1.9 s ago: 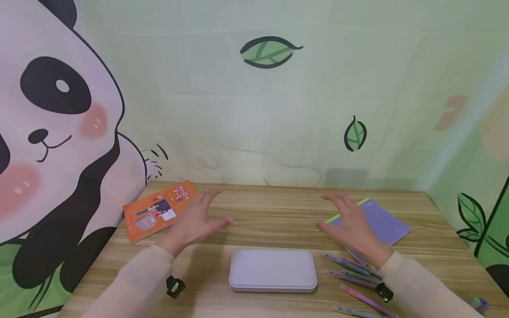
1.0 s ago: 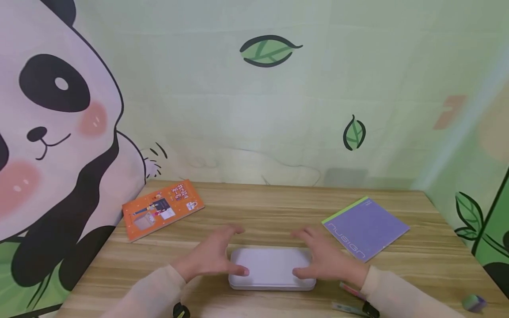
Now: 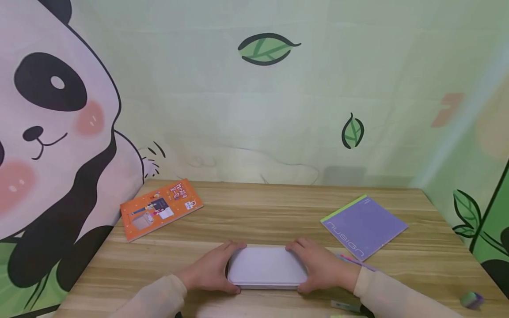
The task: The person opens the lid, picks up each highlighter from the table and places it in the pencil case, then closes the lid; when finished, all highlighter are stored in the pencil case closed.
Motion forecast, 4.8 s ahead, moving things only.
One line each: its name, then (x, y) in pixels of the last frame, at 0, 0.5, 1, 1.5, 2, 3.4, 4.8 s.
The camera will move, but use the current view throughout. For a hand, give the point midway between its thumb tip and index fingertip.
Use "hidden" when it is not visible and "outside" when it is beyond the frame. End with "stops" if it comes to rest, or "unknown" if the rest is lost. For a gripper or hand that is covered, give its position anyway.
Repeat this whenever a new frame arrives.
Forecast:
white plastic pencil case: (269, 268) (268, 266) (271, 267) (271, 258) (270, 253) stops
left hand: (242, 259) (241, 258) (240, 255) (235, 251) stops
right hand: (286, 259) (287, 257) (288, 247) (294, 227) (293, 220) (326, 236) (334, 248)

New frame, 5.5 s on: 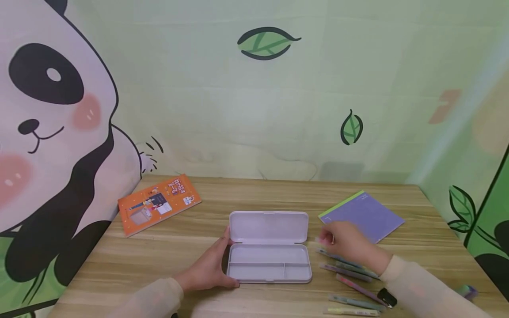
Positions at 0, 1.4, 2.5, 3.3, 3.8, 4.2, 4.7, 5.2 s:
pink and purple highlighter: (340, 248) (263, 256) stops
blue highlighter: (340, 260) (340, 260) (340, 260) (340, 260) (341, 258) (341, 255) (334, 241) (314, 242)
right hand: (316, 237) (249, 244) (289, 234) (318, 240) (319, 244) (320, 242) (316, 232) (297, 234)

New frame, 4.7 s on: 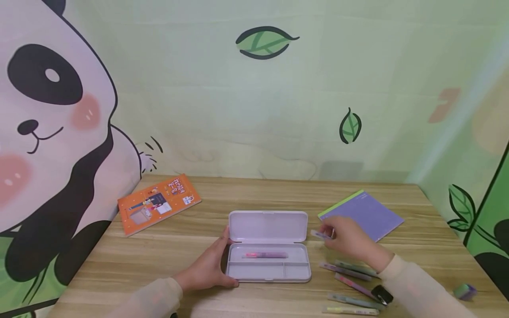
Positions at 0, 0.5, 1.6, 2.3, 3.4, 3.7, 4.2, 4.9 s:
blue highlighter: (333, 240) (313, 241) (264, 260) stops
teal highlighter: (360, 269) (360, 269) (360, 269) (360, 269) (360, 269) (364, 269) (360, 264) (334, 247)
right hand: (315, 232) (295, 233) (252, 245) (288, 232) (335, 252) (340, 255) (340, 253) (319, 238)

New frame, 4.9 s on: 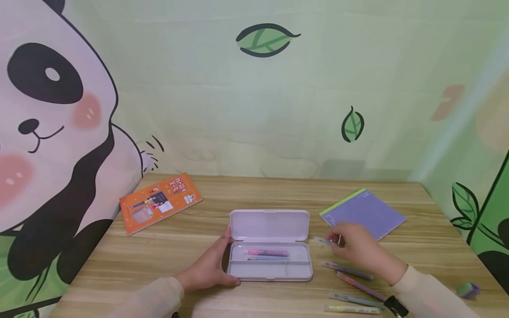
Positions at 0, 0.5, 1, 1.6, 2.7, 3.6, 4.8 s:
teal highlighter: (336, 246) (307, 245) (279, 251) (269, 256) stops
purple highlighter: (348, 270) (348, 270) (348, 270) (348, 270) (348, 270) (346, 270) (319, 246)
right hand: (320, 237) (291, 236) (266, 242) (257, 246) (305, 238) (325, 254) (298, 236)

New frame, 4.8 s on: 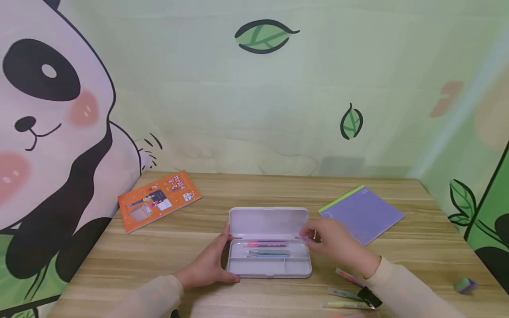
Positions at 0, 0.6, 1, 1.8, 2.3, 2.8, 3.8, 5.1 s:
purple highlighter: (318, 243) (278, 247) (267, 251) stops
pink and purple highlighter: (358, 282) (358, 282) (358, 282) (358, 282) (358, 282) (359, 282) (361, 283) (300, 240)
right hand: (297, 233) (263, 239) (252, 242) (274, 234) (302, 228) (323, 252) (338, 267) (282, 231)

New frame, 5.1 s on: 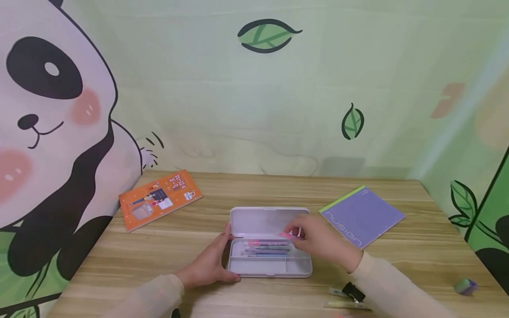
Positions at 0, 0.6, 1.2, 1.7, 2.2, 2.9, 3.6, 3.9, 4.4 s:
pink and purple highlighter: (301, 239) (273, 249) (268, 252) stops
grey-blue highlighter: (350, 294) (350, 294) (350, 294) (350, 294) (350, 294) (350, 294) (355, 288) (351, 278) (327, 254)
right hand: (283, 231) (261, 240) (263, 237) (280, 233) (304, 238) (330, 276) (338, 277) (334, 268) (313, 246)

